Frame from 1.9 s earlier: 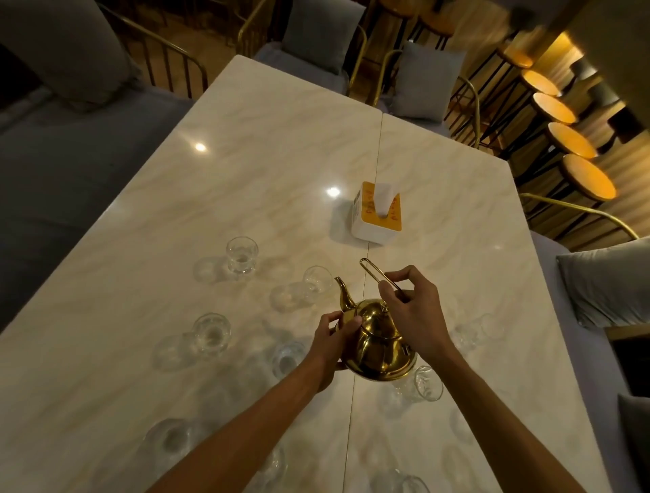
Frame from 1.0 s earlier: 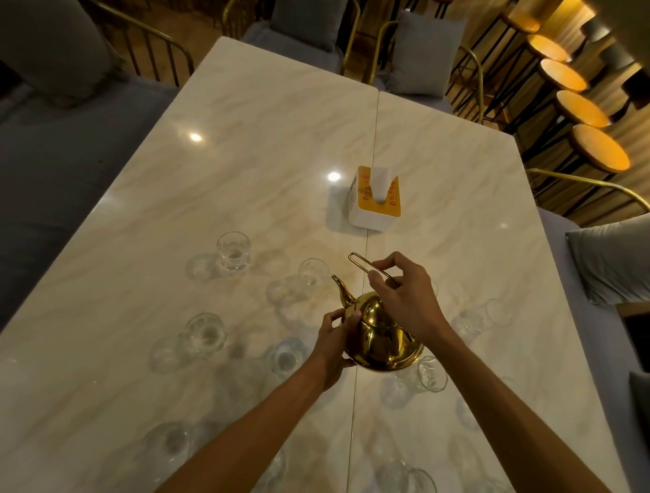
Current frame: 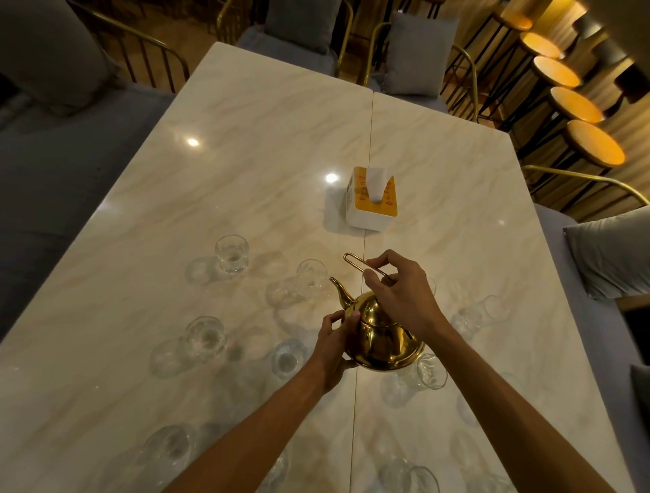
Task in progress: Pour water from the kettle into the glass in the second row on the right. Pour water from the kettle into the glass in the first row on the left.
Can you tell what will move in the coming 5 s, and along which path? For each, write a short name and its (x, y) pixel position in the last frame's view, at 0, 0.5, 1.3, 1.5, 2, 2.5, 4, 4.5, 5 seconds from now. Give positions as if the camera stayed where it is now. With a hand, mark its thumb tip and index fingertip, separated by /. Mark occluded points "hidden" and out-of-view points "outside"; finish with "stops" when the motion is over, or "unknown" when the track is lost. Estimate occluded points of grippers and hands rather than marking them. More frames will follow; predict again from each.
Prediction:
gold metal kettle: (383, 331) (384, 331) (385, 331) (386, 332) (380, 330) (382, 351) outside outside outside
left hand: (358, 313)/(349, 312) (358, 314)/(351, 312) (360, 313)/(354, 314) (360, 314)/(354, 314) (364, 310)/(348, 308) (372, 331)/(350, 312) outside outside outside
right hand: (367, 269)/(369, 263) (365, 269)/(366, 262) (364, 268)/(365, 261) (365, 268)/(366, 260) (375, 272)/(376, 269) (405, 306)/(408, 301) outside outside outside

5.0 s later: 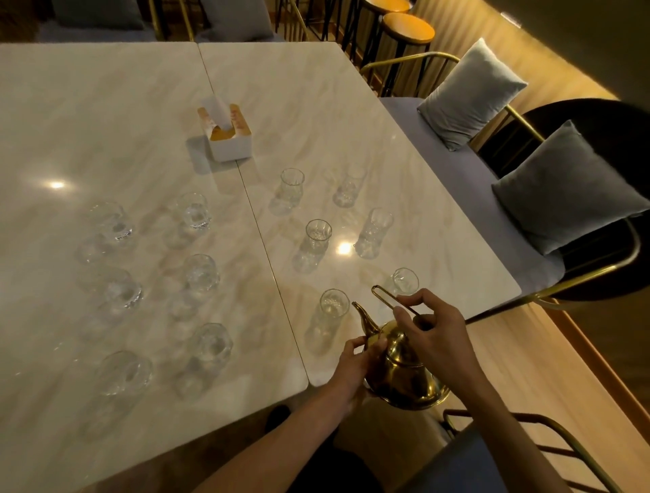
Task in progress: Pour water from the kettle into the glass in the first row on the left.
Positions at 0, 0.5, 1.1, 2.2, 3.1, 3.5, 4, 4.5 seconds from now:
gold metal kettle: (403, 365) (401, 369) (400, 370) (403, 371) (406, 370) (403, 372) (400, 361) (387, 307)
left hand: (389, 339)/(373, 340) (383, 342)/(372, 346) (384, 343)/(372, 347) (386, 344)/(375, 348) (392, 340)/(381, 346) (392, 343)/(382, 349) (384, 333)/(371, 334) (379, 283)/(362, 279)
right hand: (395, 309)/(397, 305) (385, 307)/(387, 301) (380, 308)/(381, 301) (381, 308)/(381, 298) (385, 305)/(384, 297) (383, 307)/(381, 296) (394, 300)/(395, 293) (401, 255)/(404, 247)

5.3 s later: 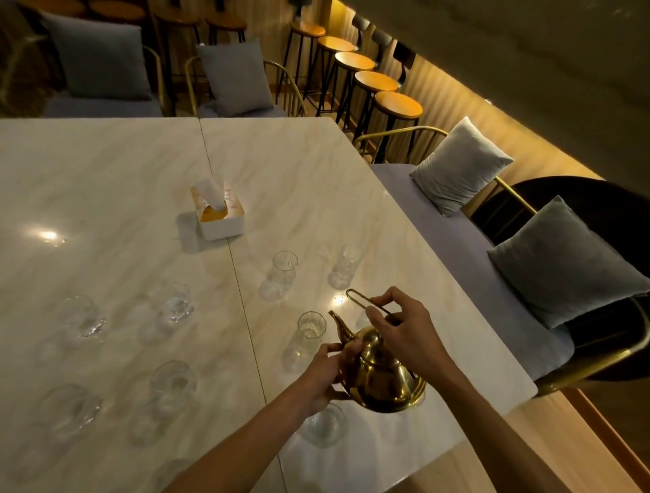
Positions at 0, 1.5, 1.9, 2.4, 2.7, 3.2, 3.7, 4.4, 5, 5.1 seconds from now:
gold metal kettle: (382, 370) (382, 360) (381, 362) (381, 364) (380, 364) (381, 366) (381, 363) (358, 300) (346, 277) (347, 276)
left hand: (363, 344)/(350, 349) (360, 336)/(364, 351) (360, 337)/(359, 351) (360, 339)/(359, 354) (359, 341)/(359, 355) (358, 342)/(358, 356) (364, 342)/(352, 353) (346, 280)/(330, 282) (331, 262)/(321, 272) (329, 262)/(321, 274)
right hand: (367, 308)/(372, 305) (349, 296)/(353, 295) (346, 297)/(350, 296) (346, 298)/(348, 296) (345, 299)/(348, 297) (346, 299)/(348, 296) (362, 301)/(365, 297) (361, 250)/(368, 245) (332, 225)/(336, 223) (328, 226)/(332, 224)

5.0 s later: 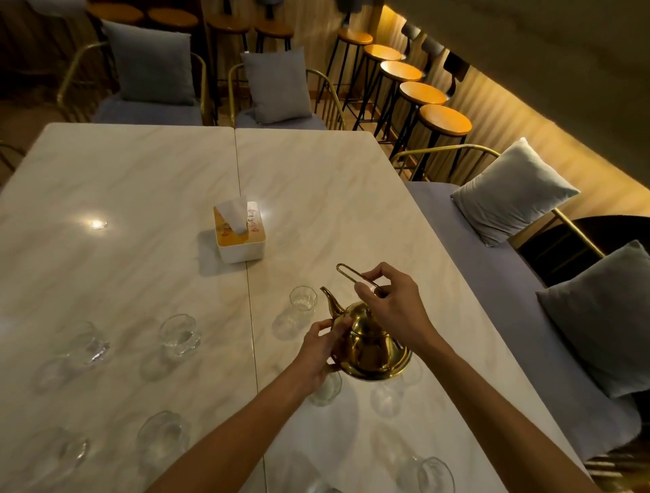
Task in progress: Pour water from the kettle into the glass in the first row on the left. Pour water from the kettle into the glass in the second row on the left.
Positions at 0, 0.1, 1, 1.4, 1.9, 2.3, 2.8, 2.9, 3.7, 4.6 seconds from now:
gold metal kettle: (370, 342) (370, 340) (371, 332) (374, 329) (376, 330) (376, 329) (377, 330) (377, 330) (373, 333) (403, 380)
left hand: (353, 319)/(341, 323) (351, 318)/(340, 324) (350, 314)/(352, 324) (352, 310)/(357, 319) (352, 310)/(357, 316) (353, 309)/(357, 315) (351, 310)/(358, 315) (351, 311)/(358, 315) (350, 312)/(357, 319) (396, 347)/(371, 333)
right hand: (357, 281)/(363, 279) (353, 280)/(358, 277) (337, 273)/(342, 271) (336, 270)/(342, 268) (335, 271)/(341, 268) (334, 271)/(339, 266) (333, 272)/(338, 267) (333, 273)/(338, 268) (334, 275)/(338, 271) (421, 333)/(431, 323)

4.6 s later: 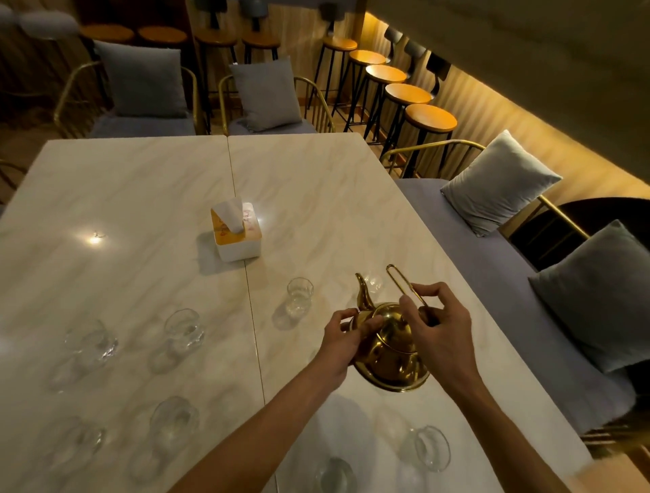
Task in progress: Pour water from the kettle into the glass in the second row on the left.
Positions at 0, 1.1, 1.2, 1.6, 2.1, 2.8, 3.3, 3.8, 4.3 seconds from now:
gold metal kettle: (391, 346) outside outside outside outside outside outside outside outside
left hand: (384, 318)/(363, 310) outside outside outside outside outside outside outside outside
right hand: (403, 299)/(411, 290) outside outside outside outside/(563, 488) (551, 492)/(551, 482) (548, 490)/(545, 478) outside/(545, 480) outside/(541, 480)

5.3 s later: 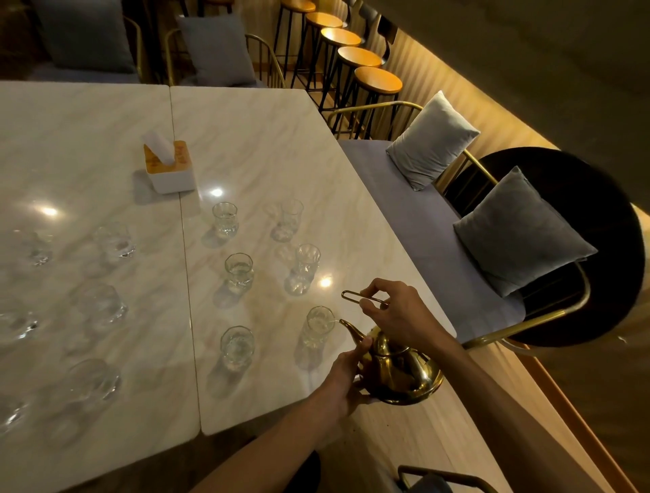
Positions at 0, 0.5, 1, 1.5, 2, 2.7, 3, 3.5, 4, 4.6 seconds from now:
gold metal kettle: (397, 365) (398, 367) (399, 347) (381, 288) (368, 271) (365, 259) (372, 255) stops
left hand: (371, 338)/(378, 349) (376, 344)/(376, 353) (379, 323)/(360, 326) (364, 269)/(350, 275) (351, 257)/(343, 269) (344, 249)/(347, 258) (348, 247)/(352, 254) (353, 245)/(356, 258) (350, 243)/(352, 258) (350, 246)/(358, 257)
right hand: (361, 300)/(362, 294) (370, 305)/(371, 300) (394, 294)/(400, 288) (380, 240)/(387, 235) (352, 221)/(354, 216) (333, 215)/(336, 213) (334, 213)/(336, 211) (336, 212)/(337, 210) (331, 212)/(332, 209) (330, 212)/(330, 210)

